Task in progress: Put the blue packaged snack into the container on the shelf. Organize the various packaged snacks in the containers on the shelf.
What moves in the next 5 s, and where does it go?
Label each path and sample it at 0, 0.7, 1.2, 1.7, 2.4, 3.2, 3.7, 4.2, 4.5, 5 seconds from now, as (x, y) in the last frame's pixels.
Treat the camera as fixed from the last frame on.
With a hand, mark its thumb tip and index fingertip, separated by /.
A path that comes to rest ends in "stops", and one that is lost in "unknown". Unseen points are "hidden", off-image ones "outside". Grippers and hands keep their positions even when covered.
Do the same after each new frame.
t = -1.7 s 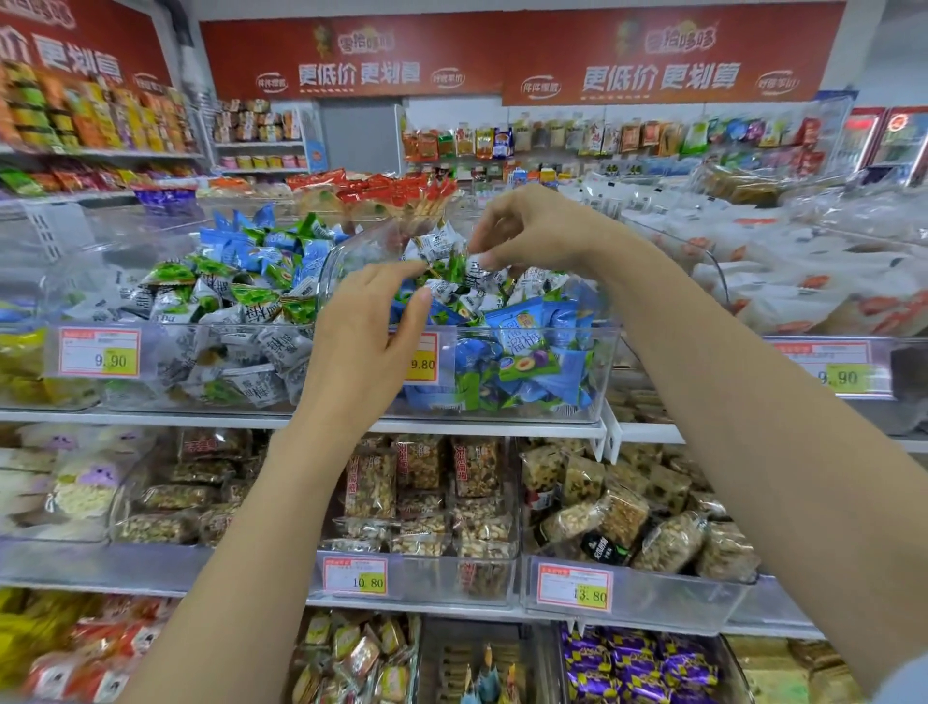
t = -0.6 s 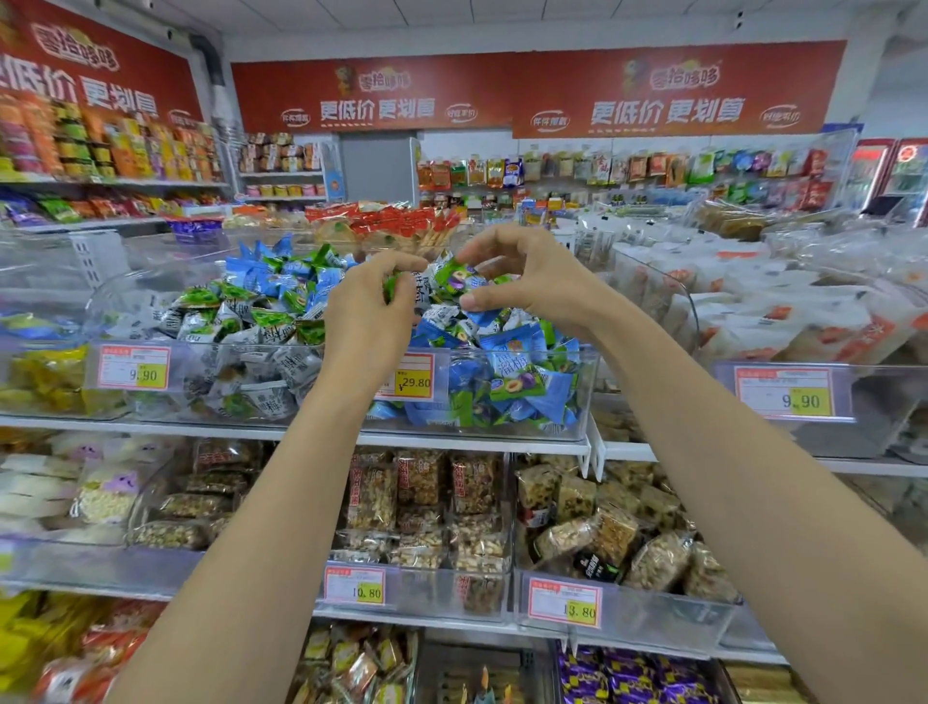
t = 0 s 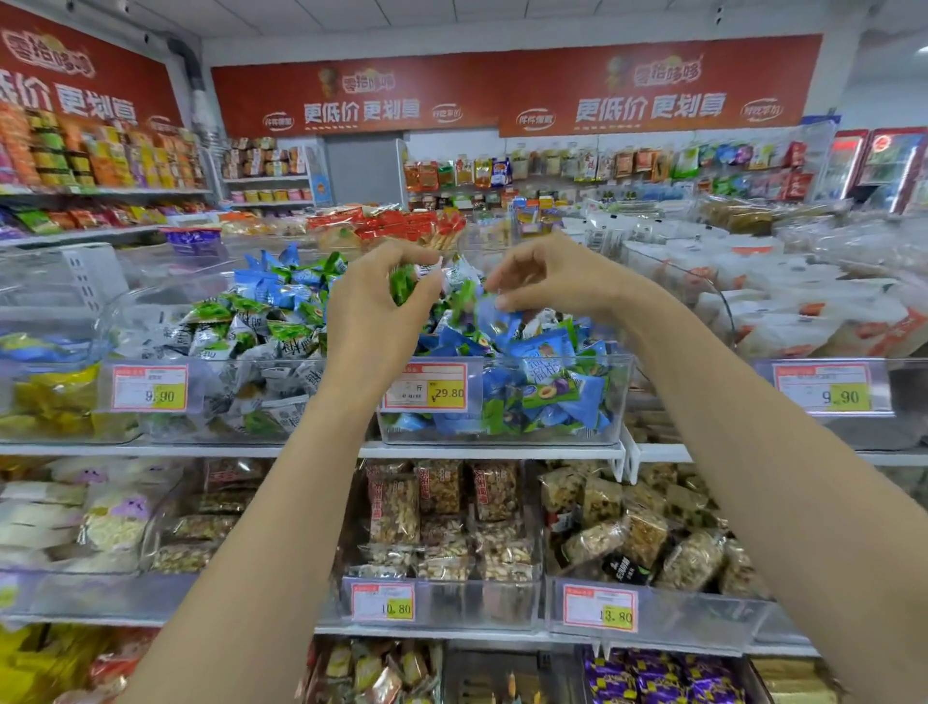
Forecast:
white and green snack packet: (405, 282) (380, 278) (362, 253) (343, 255) (320, 258) (236, 271) (183, 279) hidden hidden hidden
white and green snack packet: hidden (513, 330) (443, 265) (384, 243) (360, 247) (344, 253) (205, 264) (185, 305) hidden hidden
white and green snack packet: hidden hidden hidden hidden (446, 319) (451, 270) (344, 254) (254, 327) (260, 335) (260, 335)
blue and green snack packet: hidden hidden hidden hidden hidden hidden hidden hidden (252, 279) (237, 233)
left hand: (438, 265)/(440, 255) (409, 274)/(415, 253) (398, 223)/(410, 237) (398, 242)/(384, 244) (368, 246)/(358, 244) (358, 243)/(344, 254) (224, 253)/(223, 249) (177, 321)/(193, 304) (168, 319)/(185, 305) (176, 252)/(191, 224)
right hand: (497, 303)/(490, 291) (506, 333)/(506, 331) (450, 253)/(453, 268) (500, 340)/(492, 331) (439, 312)/(436, 310) (443, 247)/(441, 256) (334, 219)/(338, 234) (213, 319)/(228, 309) (282, 290)/(278, 279) (226, 244)/(251, 243)

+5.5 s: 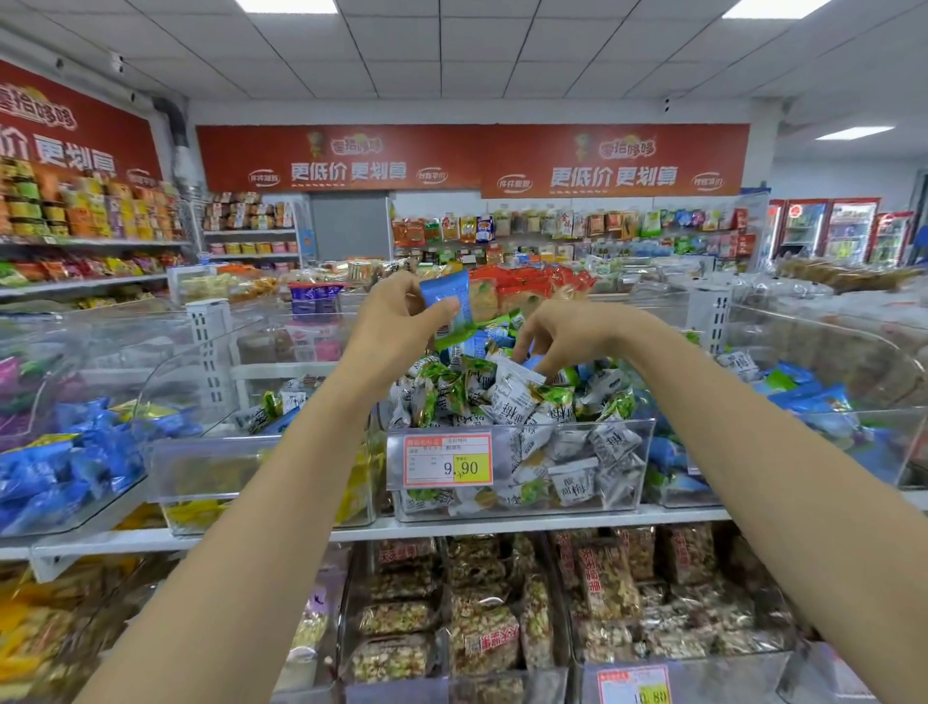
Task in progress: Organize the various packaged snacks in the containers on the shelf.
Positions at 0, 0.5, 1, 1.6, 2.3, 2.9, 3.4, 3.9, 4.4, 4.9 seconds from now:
blue and green snack packet: (448, 305) (445, 294) (408, 295) (404, 300) (635, 277) hidden hidden hidden hidden hidden
blue and green snack packet: hidden (466, 345) (458, 328) (453, 327) (717, 302) hidden hidden hidden hidden hidden
white and green snack packet: hidden hidden hidden hidden hidden hidden (674, 333) (665, 278) (639, 293) (640, 298)
left hand: (455, 297)/(436, 306) (480, 293)/(459, 309) (429, 299)/(404, 309) (421, 301)/(400, 301) (662, 276)/(649, 241) (728, 344)/(713, 323) (698, 302)/(692, 300) (674, 288)/(640, 293) (643, 296)/(631, 281) (640, 295)/(640, 279)
right hand: (530, 372)/(514, 366) (466, 282)/(466, 291) (471, 340)/(480, 332) (467, 333)/(478, 341) (715, 285)/(732, 301) (714, 334)/(695, 332) (682, 344)/(695, 352) (670, 312)/(654, 310) (675, 327)/(661, 332) (646, 352)/(639, 361)

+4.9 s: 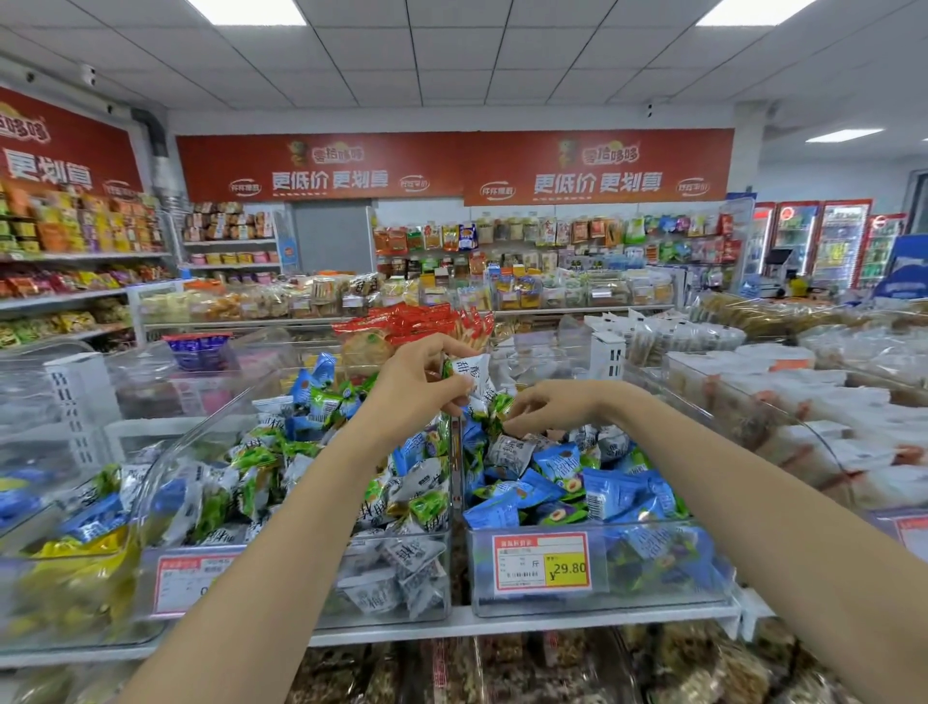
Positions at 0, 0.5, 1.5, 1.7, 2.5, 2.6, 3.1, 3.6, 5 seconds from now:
white and green snack packet: (471, 377) (453, 368) hidden hidden hidden hidden hidden hidden hidden
white and green snack packet: (510, 422) (511, 374) hidden hidden hidden hidden hidden hidden hidden
white and green snack packet: hidden hidden hidden hidden (498, 357) (493, 349) (461, 348) (448, 371) hidden
white and green snack packet: hidden hidden hidden hidden hidden hidden (490, 405) (499, 374) (410, 361)
left hand: (470, 375)/(474, 356) (456, 370)/(452, 358) (347, 398)/(350, 384) (422, 385)/(433, 378) (483, 374)/(483, 361) (500, 362)/(482, 340) (461, 358)/(446, 355) (440, 367)/(453, 334) (341, 410)/(349, 396)
right hand: (499, 426)/(506, 428) (512, 389)/(518, 388) (371, 381)/(367, 378) (481, 359)/(480, 363) (513, 358)/(516, 372) (507, 352)/(509, 368) (493, 404)/(488, 381) (500, 380)/(502, 380) (399, 343)/(405, 351)

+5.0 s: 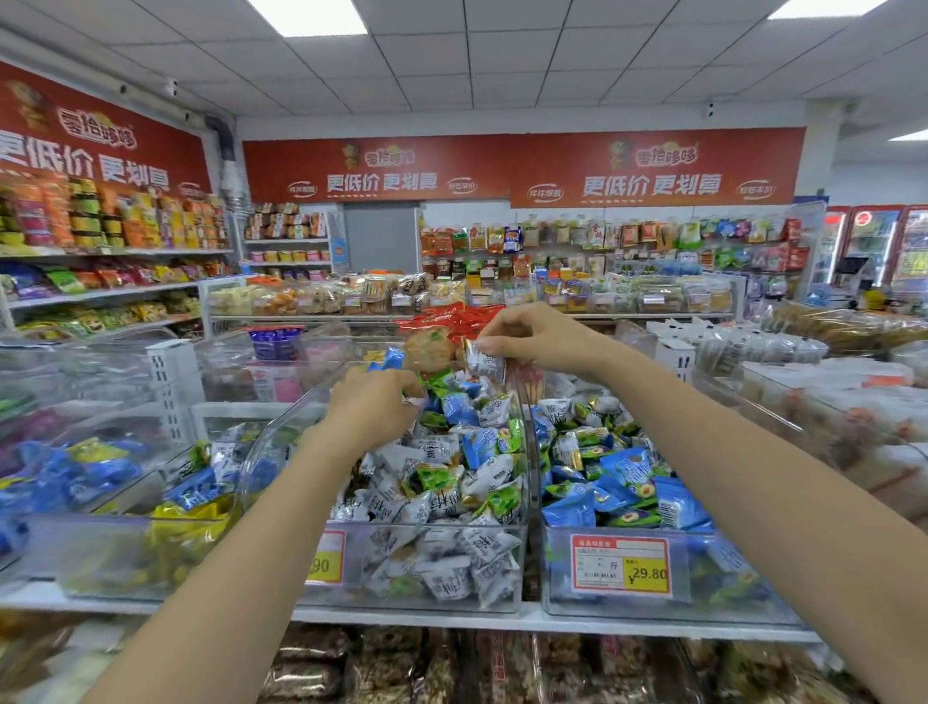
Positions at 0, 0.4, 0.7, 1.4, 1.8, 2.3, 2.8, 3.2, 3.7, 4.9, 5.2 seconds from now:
blue and green snack packet: hidden hidden (458, 417) (390, 354) (343, 355) (331, 344) (348, 351) (343, 347) (320, 343) (297, 340) (301, 346)
blue and green snack packet: hidden hidden hidden hidden hidden (376, 361) (389, 355) (359, 352) (342, 347) (329, 344) (335, 351)
left hand: (413, 403)/(419, 390) (425, 408)/(423, 410) (412, 414)/(407, 419) (390, 353)/(390, 346) (348, 346)/(342, 351) (333, 339)/(355, 333) (350, 330)/(330, 354) (374, 350)/(352, 335) (338, 350)/(317, 333) (334, 345)/(306, 327) (339, 352)/(308, 331)
right hand: (476, 341)/(478, 349) (447, 378)/(445, 381) (447, 411)/(440, 395) (396, 340)/(396, 345) (395, 389)/(399, 389) (399, 348)/(404, 353) (394, 344)/(383, 329) (376, 350)/(373, 334) (375, 354)/(382, 361) (385, 388)/(380, 381) (401, 390)/(390, 383)

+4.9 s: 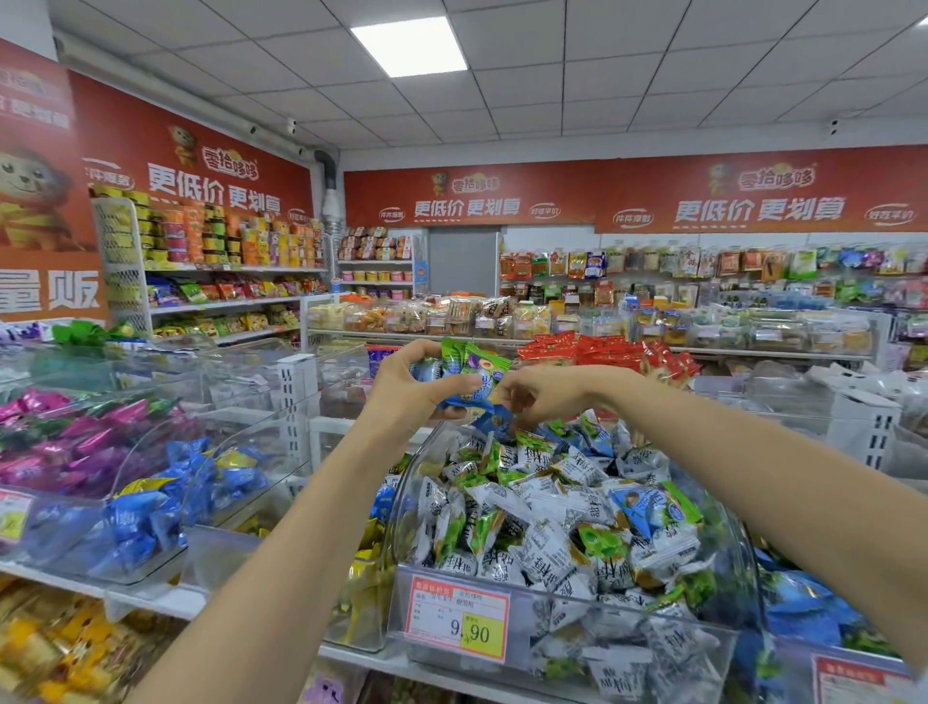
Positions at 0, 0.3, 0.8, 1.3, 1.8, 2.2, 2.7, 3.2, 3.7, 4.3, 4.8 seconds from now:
blue and green snack packet: (442, 367) (449, 374) (560, 380) (739, 399) (778, 433) (762, 541) stops
blue and green snack packet: (480, 375) (490, 383) (617, 387) (802, 414) (849, 432) hidden hidden hidden hidden hidden hidden
blue and green snack packet: (493, 417) (511, 419) (682, 352) hidden hidden hidden hidden hidden hidden hidden hidden
white and green snack packet: hidden hidden hidden hidden hidden hidden (763, 434) (732, 394) (719, 394) (673, 393) (650, 395)
white and green snack packet: hidden hidden hidden hidden hidden hidden hidden hidden (768, 418) (719, 393) (692, 399)
left hand: (484, 376)/(459, 355) (494, 384)/(465, 360) (613, 391)/(572, 360) (809, 421)/(785, 393) (820, 428)/(798, 422) (836, 491)/(838, 460) (794, 430)/(775, 403) (750, 406)/(719, 399) (785, 378)/(760, 383) (738, 396)/(699, 394) (711, 395)/(678, 397)
right hand: (516, 422)/(511, 414) (535, 427)/(523, 417) (700, 378)/(711, 368) (834, 476)/(803, 458) (868, 416)/(838, 407) (817, 475)/(799, 472) (788, 439)/(775, 441) (731, 498)/(727, 499) (784, 401)/(788, 407) (729, 453)/(716, 438) (735, 475)/(746, 456)

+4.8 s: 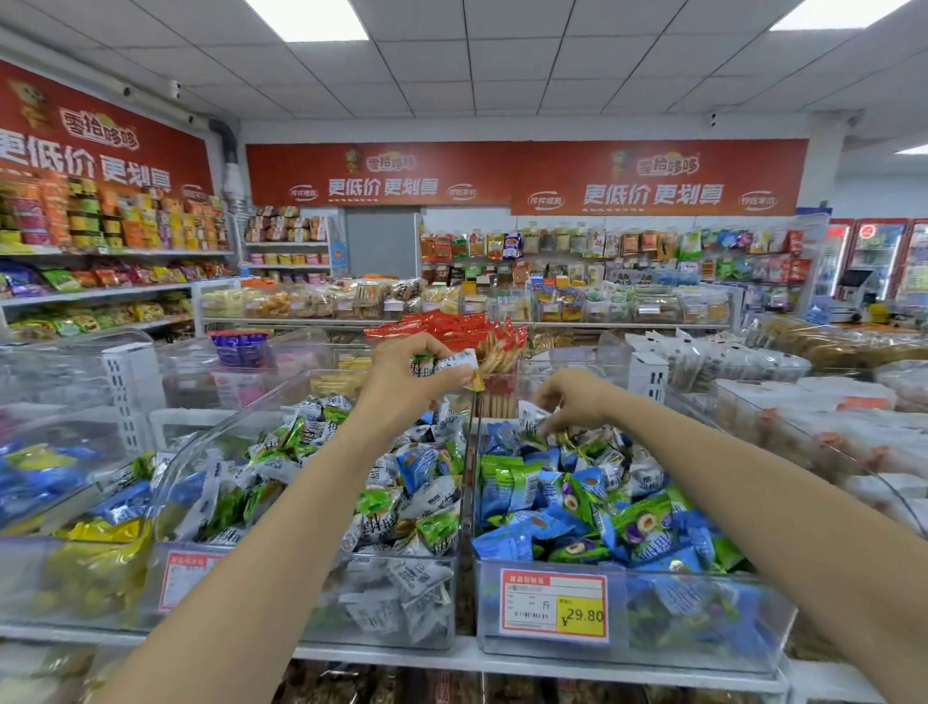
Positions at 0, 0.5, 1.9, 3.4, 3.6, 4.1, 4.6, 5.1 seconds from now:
white and green snack packet: (535, 420) (510, 322) hidden hidden hidden hidden hidden hidden
blue and green snack packet: hidden (428, 464) (362, 383) hidden hidden hidden hidden hidden
white and green snack packet: hidden hidden hidden (602, 377) (614, 401) (634, 431) (537, 375) (523, 366)
left hand: (473, 362)/(450, 365) (408, 398)/(382, 383) (370, 364)/(363, 347) (601, 398)/(576, 400) (617, 415)/(614, 404) (642, 459)/(629, 443) (543, 386)/(534, 375) (533, 377)/(523, 363)
right hand: (533, 432)/(548, 415) (516, 337)/(517, 325) (421, 383)/(426, 375) (624, 361)/(619, 370) (656, 409)/(647, 402) (665, 407)/(655, 407) (603, 469)/(581, 448) (551, 441)/(554, 435)

